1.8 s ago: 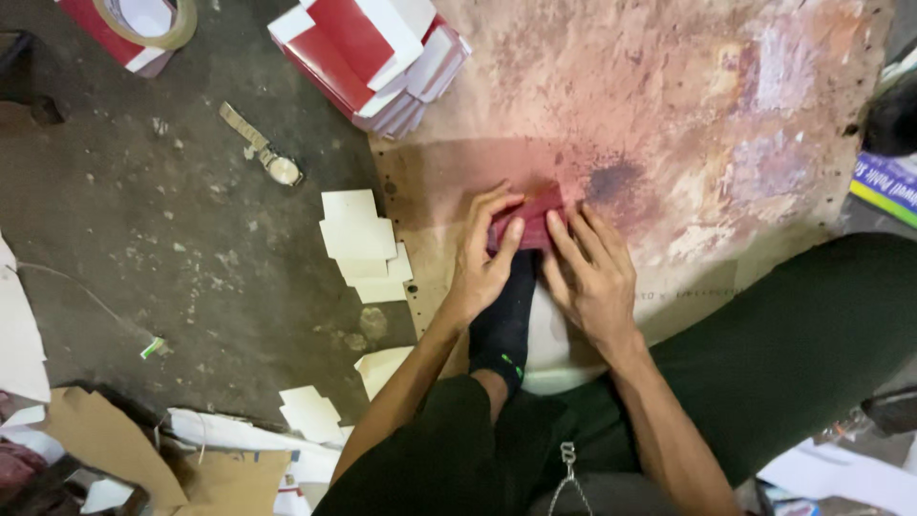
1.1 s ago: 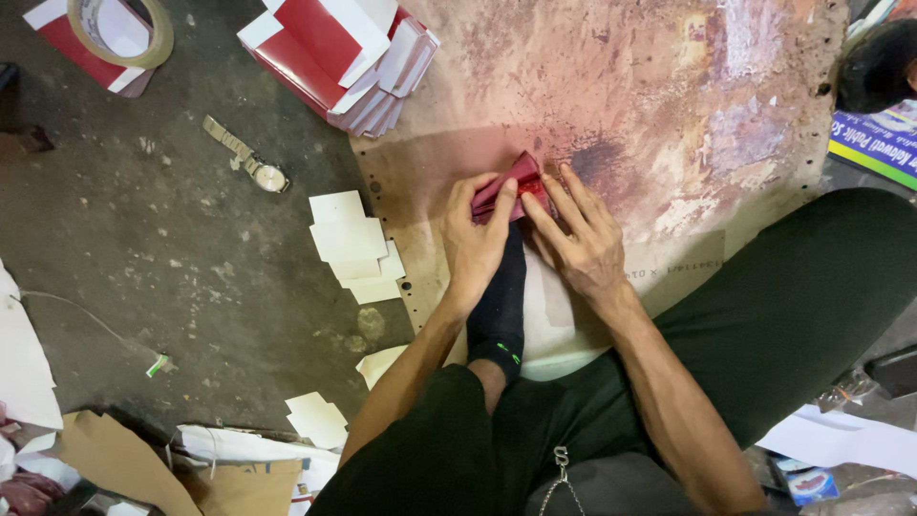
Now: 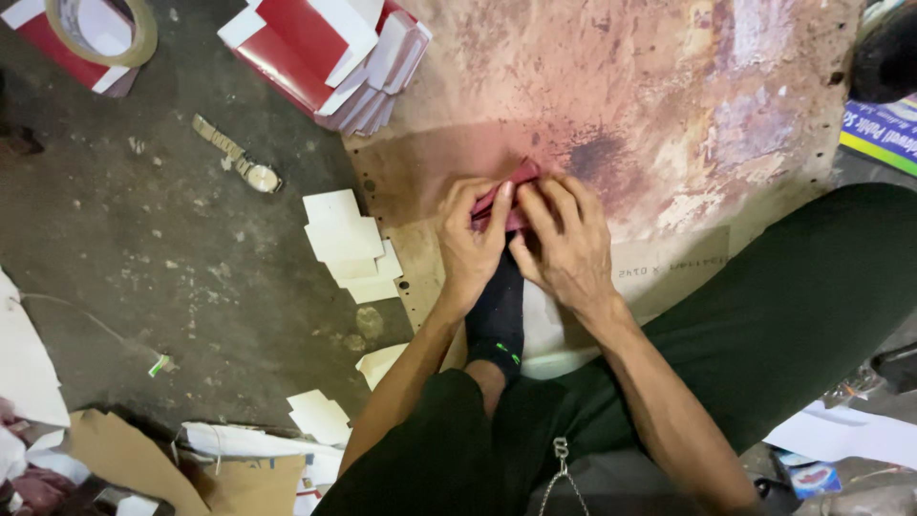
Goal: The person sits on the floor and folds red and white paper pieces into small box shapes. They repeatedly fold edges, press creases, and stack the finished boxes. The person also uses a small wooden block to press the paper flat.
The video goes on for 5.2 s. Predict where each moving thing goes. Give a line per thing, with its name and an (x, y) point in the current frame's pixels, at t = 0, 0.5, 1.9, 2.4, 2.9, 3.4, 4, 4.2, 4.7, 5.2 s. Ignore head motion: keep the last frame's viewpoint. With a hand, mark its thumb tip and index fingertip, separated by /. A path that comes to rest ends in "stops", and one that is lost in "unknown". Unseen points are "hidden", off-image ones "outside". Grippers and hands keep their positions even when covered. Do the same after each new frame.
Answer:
left hand: (509, 188)/(500, 187) (502, 181)/(496, 188) (504, 182)/(498, 177) (502, 173)/(498, 174) (490, 181)/(490, 185) (496, 194)/(495, 179) (502, 188)/(496, 178) (494, 178)/(491, 174) (482, 190)/(480, 184) (491, 204)/(494, 181)
right hand: (519, 232)/(527, 194) (518, 240)/(532, 207) (525, 219)/(527, 186) (524, 222)/(528, 185) (521, 234)/(542, 179) (523, 231)/(541, 174) (523, 223)/(526, 189) (515, 233)/(532, 192) (527, 239)/(546, 188) (522, 232)/(531, 177)

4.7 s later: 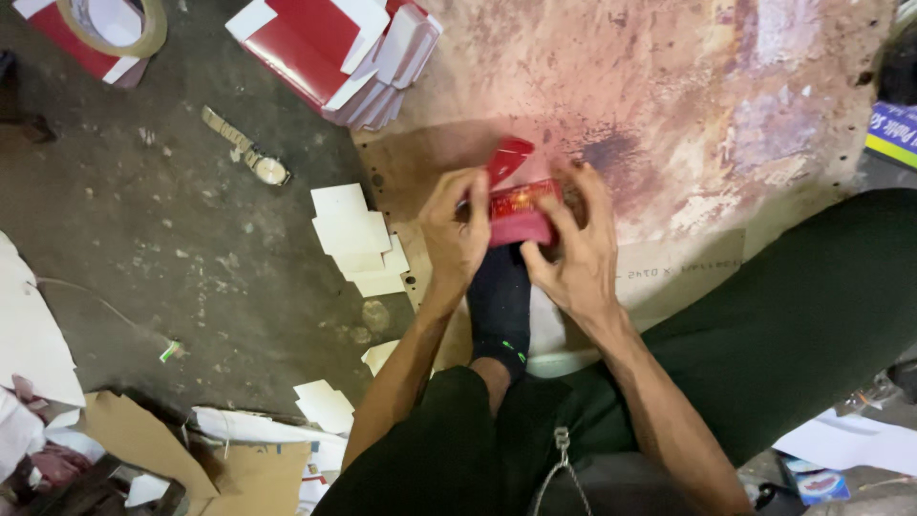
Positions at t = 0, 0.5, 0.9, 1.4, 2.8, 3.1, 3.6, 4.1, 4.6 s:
left hand: (484, 189)/(483, 183) (494, 203)/(497, 180) (504, 192)/(503, 167) (535, 187)/(525, 165) (517, 176)/(511, 155) (513, 206)/(506, 183) (512, 192)/(504, 174) (514, 198)/(511, 174) (517, 205)/(506, 178)
right hand: (531, 239)/(549, 187) (525, 232)/(534, 176) (538, 227)/(546, 183) (555, 235)/(553, 203) (543, 221)/(614, 157) (529, 248)/(564, 195) (542, 233)/(535, 204) (525, 236)/(581, 173) (538, 239)/(543, 210)

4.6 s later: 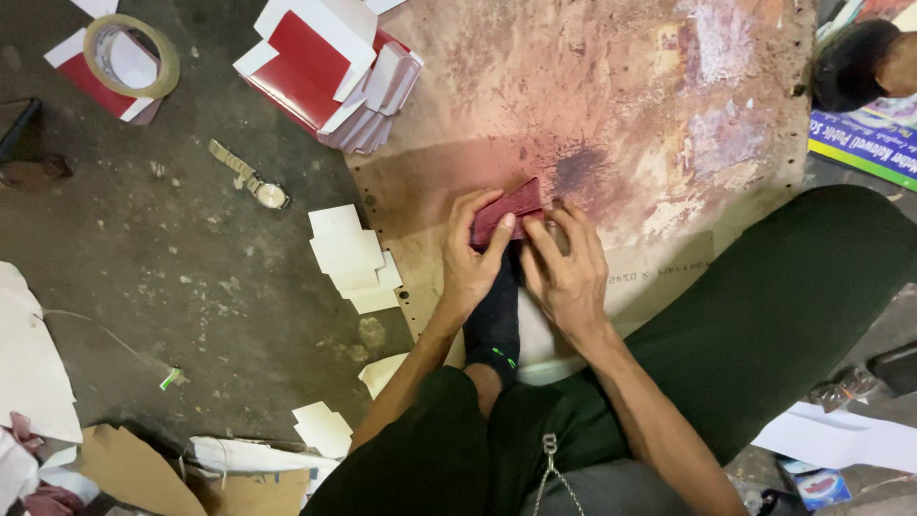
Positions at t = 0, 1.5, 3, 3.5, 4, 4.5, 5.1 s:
stack of folded red paper cartons: (507, 214) (508, 209) (506, 200) (502, 218) (520, 193) (516, 225) (518, 224)
left hand: (507, 218)/(496, 195) (506, 209)/(492, 187) (494, 191)/(488, 190) (501, 211)/(498, 190) (510, 219)/(492, 187) (502, 239)/(499, 206) (493, 247)/(496, 207)
right hand: (527, 248)/(529, 220) (522, 247)/(523, 212) (520, 252)/(531, 224) (529, 247)/(539, 192) (536, 211)/(583, 148) (523, 285)/(520, 236) (530, 236)/(555, 176)

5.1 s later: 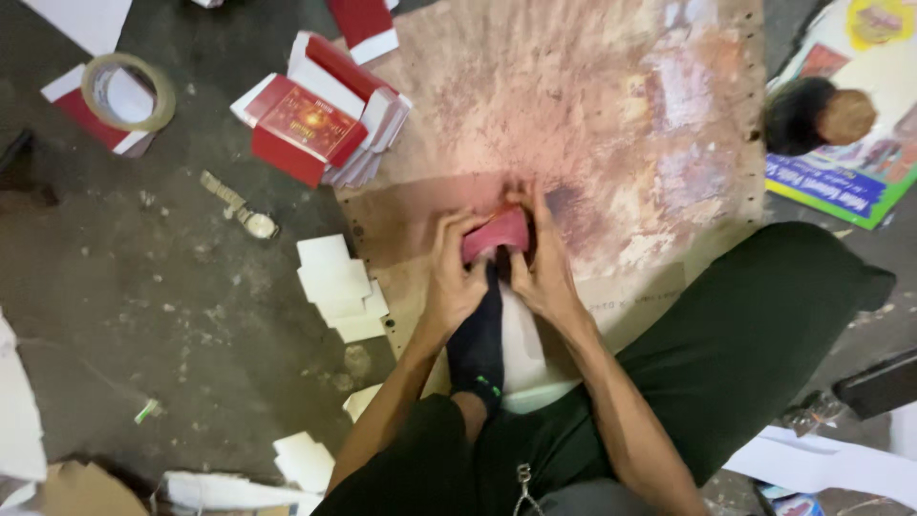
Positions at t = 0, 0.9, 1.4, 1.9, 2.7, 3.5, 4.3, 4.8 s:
stack of folded red paper cartons: (497, 234) outside outside outside hidden hidden hidden hidden
left hand: (475, 258)/(477, 221) (528, 254)/(529, 241) (529, 248)/(533, 238) (567, 202)/(571, 181) outside outside outside outside
right hand: (509, 245)/(528, 189) outside outside outside outside outside outside outside

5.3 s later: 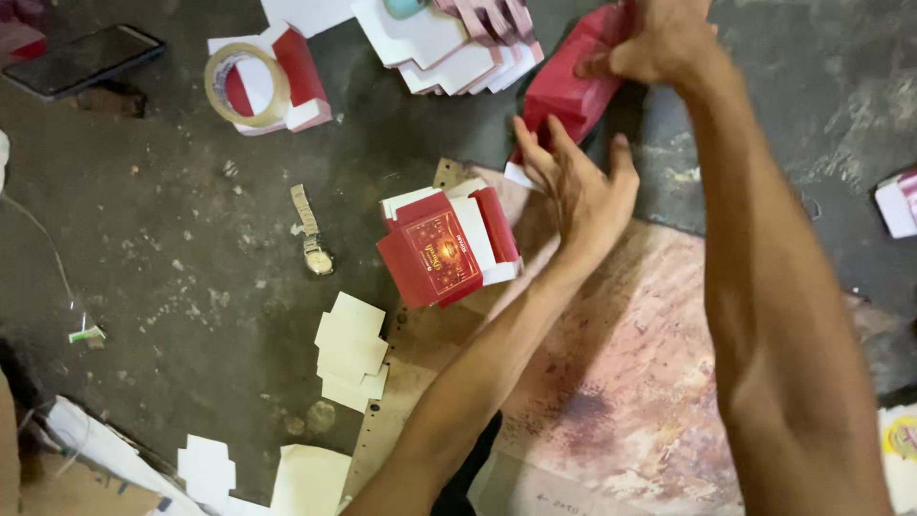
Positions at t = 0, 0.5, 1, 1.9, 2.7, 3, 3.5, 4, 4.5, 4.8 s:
tall fanned stack of red carton blanks: (577, 83) (735, 145) (591, 394) (563, 432) (528, 424) (552, 429) (569, 418) (542, 394) (558, 399) (548, 377)
left hand: (619, 152)/(543, 128) (702, 219)/(671, 142) (582, 407)/(586, 379) (555, 442)/(568, 403) (543, 432)/(555, 404) (547, 432)/(561, 406) (555, 431)/(579, 404) (536, 410)/(558, 355) (557, 428)/(554, 371) (543, 380)/(551, 361)
right hand: (587, 76)/(627, 6) (716, 171)/(706, 149) (603, 408)/(641, 382) (584, 439)/(610, 399) (591, 430)/(612, 399) (602, 427)/(631, 399) (688, 461)/(690, 419) (578, 422)/(608, 373) (580, 466)/(625, 399) (544, 432)/(579, 391)

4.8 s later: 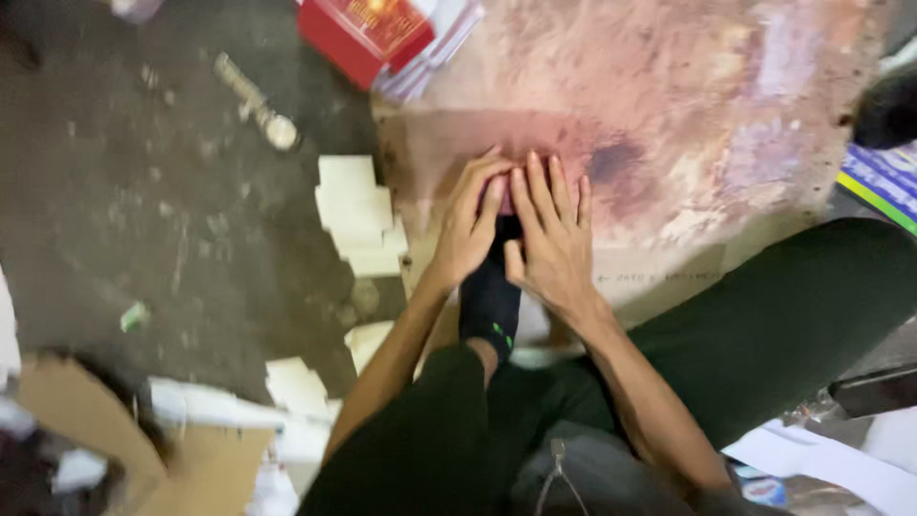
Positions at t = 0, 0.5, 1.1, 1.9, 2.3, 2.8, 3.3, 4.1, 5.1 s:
tall fanned stack of red carton blanks: (512, 193) (553, 242) (504, 204) (513, 210) (513, 211) (522, 216) (522, 218) (528, 226) (524, 217)
left hand: (505, 197)/(507, 174) (552, 262)/(527, 228) (483, 216)/(485, 187) (502, 207)/(499, 189) (506, 189)/(498, 185) (512, 197)/(509, 198) (518, 196)/(516, 190) (538, 212)/(544, 171) (525, 221)/(522, 185)
right hand: (527, 251)/(539, 188) (608, 229)/(563, 229) (491, 331)/(526, 222) (508, 271)/(532, 208) (522, 249)/(536, 187) (512, 244)/(536, 199) (521, 248)/(538, 205) (560, 209)/(573, 172) (538, 256)/(596, 178)

